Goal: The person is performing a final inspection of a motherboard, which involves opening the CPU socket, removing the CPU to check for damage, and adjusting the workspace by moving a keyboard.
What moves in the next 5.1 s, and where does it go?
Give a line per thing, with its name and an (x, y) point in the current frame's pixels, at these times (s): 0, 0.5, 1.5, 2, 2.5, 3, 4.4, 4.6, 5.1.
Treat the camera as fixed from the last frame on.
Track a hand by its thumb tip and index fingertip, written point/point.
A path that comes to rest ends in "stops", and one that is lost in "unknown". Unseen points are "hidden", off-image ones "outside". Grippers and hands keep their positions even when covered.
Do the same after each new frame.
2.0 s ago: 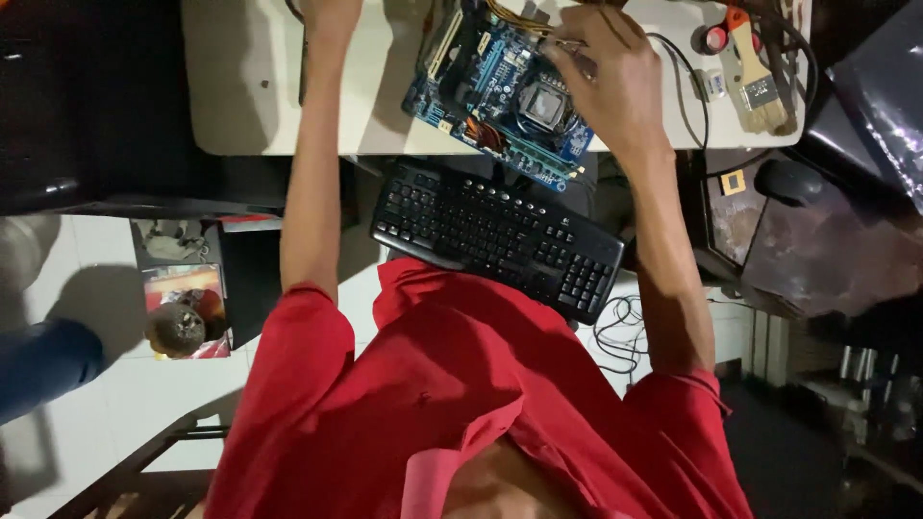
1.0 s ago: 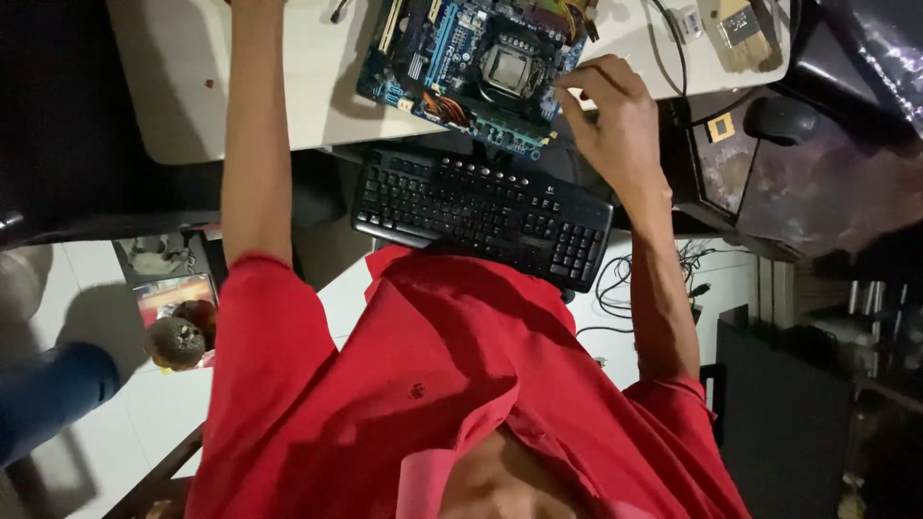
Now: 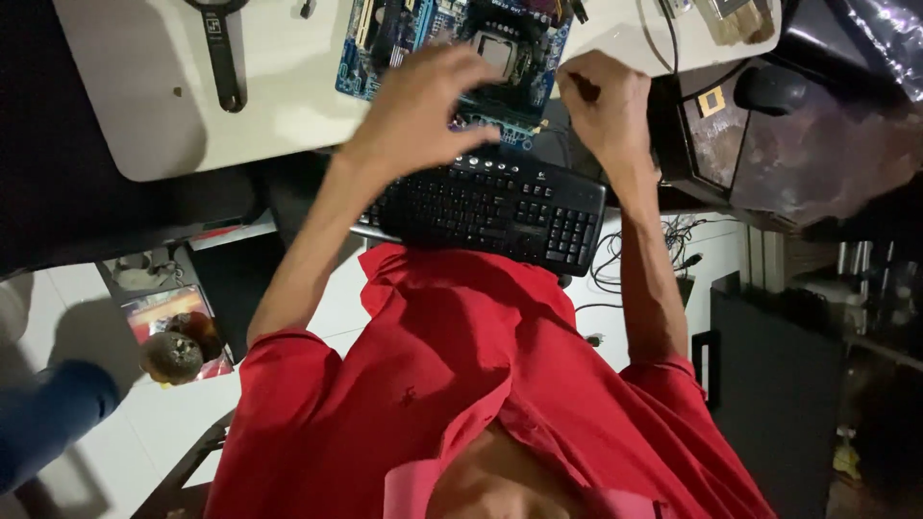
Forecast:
black cooler mounting ring: (498, 52) (498, 52) (502, 62) (500, 71) (503, 73) (500, 76) (485, 99) stops
left hand: (491, 126)/(497, 77) (528, 146)/(521, 139) (487, 99)/(527, 27) (480, 107)/(523, 38) (487, 116)/(525, 41) (484, 122)/(523, 39) (463, 142)/(512, 72) (458, 145)/(509, 78) (451, 149)/(508, 85)
right hand: (564, 78)/(560, 69) (553, 111)/(543, 113) (497, 125)/(496, 110) (482, 150)/(483, 115) (493, 121)/(471, 119) (497, 116)/(459, 119) (533, 133)/(509, 104) (519, 133)/(506, 108) (528, 123)/(522, 109)

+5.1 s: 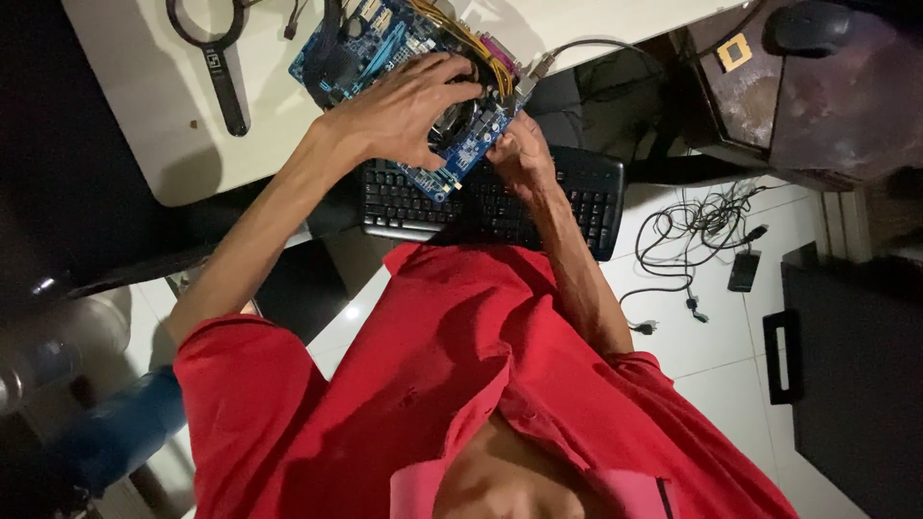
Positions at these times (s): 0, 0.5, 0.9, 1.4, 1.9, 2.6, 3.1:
blue motherboard: (411, 84) (408, 82) (409, 75) (403, 78) (402, 77) (400, 88) (403, 102)
black cooler mounting ring: (447, 111) (445, 109) (447, 115) (441, 121) (440, 121) (437, 122) (424, 117)
left hand: (426, 160)/(473, 87) (421, 157)/(468, 83) (425, 161)/(471, 89) (421, 168)/(471, 98) (420, 163)/(467, 95) (420, 160)/(459, 92) (377, 126)/(397, 63)
right hand: (502, 121)/(494, 108) (488, 115)/(472, 109) (475, 128)/(469, 107) (490, 121)/(485, 107) (482, 131)/(479, 118) (474, 134)/(472, 123) (464, 220)/(453, 211)

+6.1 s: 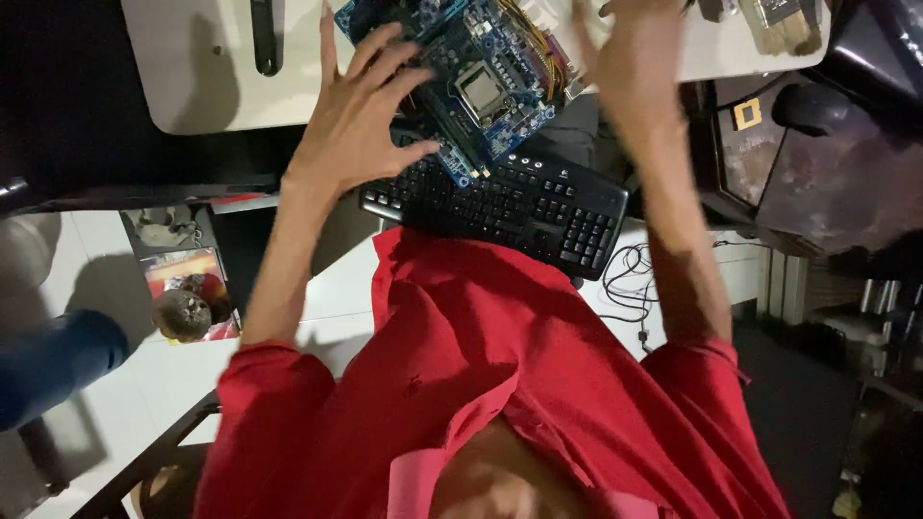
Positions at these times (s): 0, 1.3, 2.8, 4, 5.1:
blue motherboard: (454, 75) (458, 72) (475, 74) (479, 67) (481, 64)
left hand: (434, 144)/(432, 78) (415, 136)/(444, 85) (499, 127)/(475, 67) (478, 86)/(501, 67) (480, 84)/(501, 71)
right hand: outside (446, 158)/(459, 93) (521, 150)/(527, 145) (533, 149)/(540, 146) (537, 150)/(555, 140)

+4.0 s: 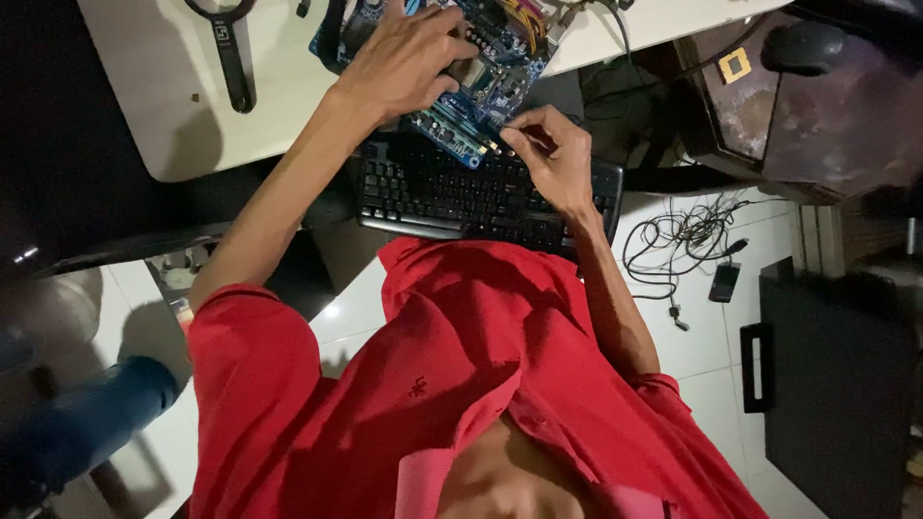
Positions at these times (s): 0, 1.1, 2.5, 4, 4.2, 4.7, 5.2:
left hand: (444, 80)/(463, 56) (447, 77)/(466, 60) (443, 127)/(415, 77) (427, 123)/(404, 78) (427, 121)/(400, 77) (426, 122)/(397, 81) (458, 102)/(422, 53)
right hand: (506, 136)/(513, 132) (508, 136)/(527, 124) (487, 52)/(472, 46) (484, 47)/(469, 48) (471, 47)/(471, 40) (466, 67)/(454, 21) (469, 59)/(467, 5)

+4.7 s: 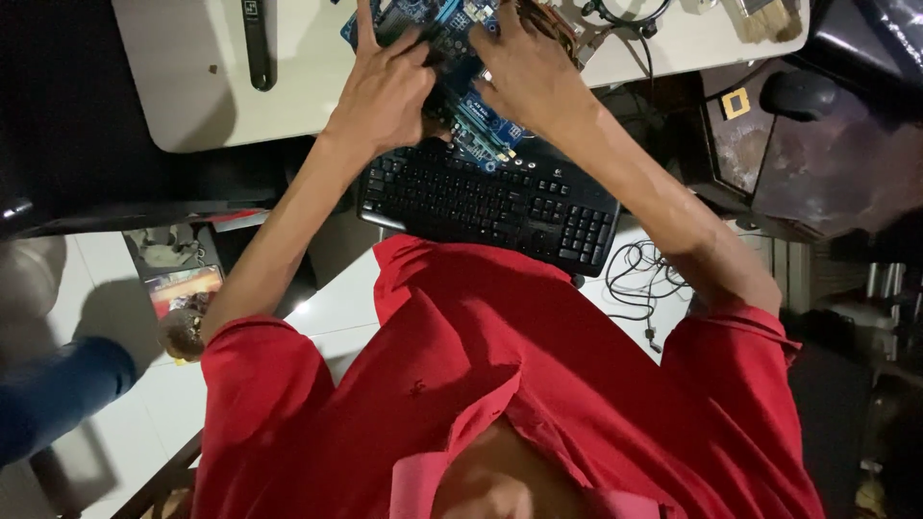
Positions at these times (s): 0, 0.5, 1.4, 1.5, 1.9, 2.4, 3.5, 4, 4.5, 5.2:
square CPU chip: hidden hidden (568, 100) (566, 117) (562, 100) (536, 107) (527, 106) (510, 119) (523, 141) (554, 151)
left hand: (443, 127)/(419, 83) (482, 111)/(452, 59) (556, 141)/(570, 78) (545, 149)/(564, 101) (561, 143)/(577, 82) (534, 139)/(544, 101) (531, 139)/(546, 98) (515, 149)/(525, 108) (527, 165)/(530, 156) (550, 175)/(562, 148)
right hand: (490, 78)/(485, 33) (501, 70)/(509, 19) (560, 136)/(638, 43) (557, 147)/(626, 49) (558, 190)/(632, 63) (491, 221)/(537, 111) (474, 224)/(522, 116) (476, 225)/(517, 124) (483, 225)/(520, 132) (504, 233)/(559, 140)

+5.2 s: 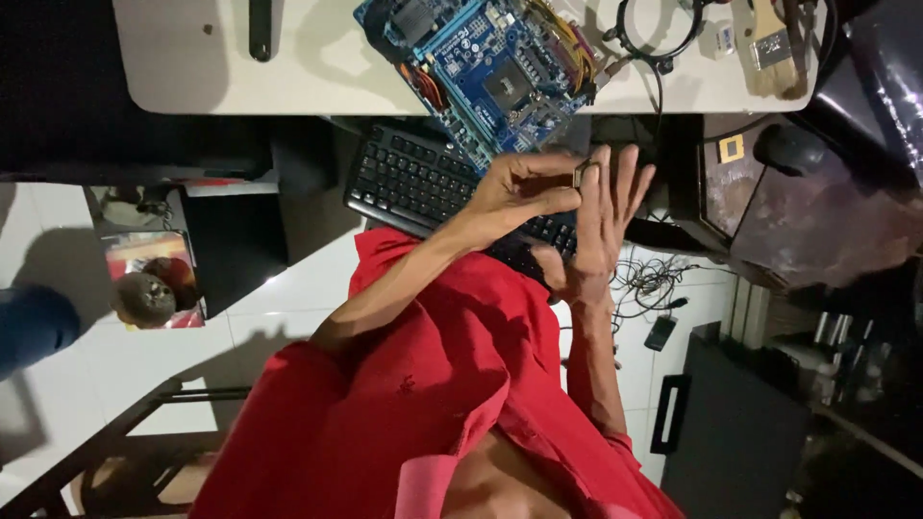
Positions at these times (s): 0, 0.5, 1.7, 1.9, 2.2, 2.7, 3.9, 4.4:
square CPU chip: (584, 176) (589, 181) (584, 173) (586, 172) (588, 171) (590, 204) (684, 180) (711, 175)
black keyboard: (466, 202) (466, 202) (466, 202) (466, 202) (466, 202) (466, 202) (435, 197) (434, 195)
left hand: (577, 199)/(592, 174) (578, 205)/(594, 170) (577, 196)/(587, 168) (582, 196)/(590, 168) (577, 184)/(593, 160) (576, 237)/(578, 200) (556, 236)/(600, 176) (579, 250)/(621, 214)
right hand: (524, 251)/(591, 166) (528, 251)/(598, 164) (538, 257)/(583, 158) (540, 256)/(585, 157) (541, 254)/(586, 157) (581, 231)/(617, 179) (671, 194)/(699, 181) (693, 181)/(718, 183)

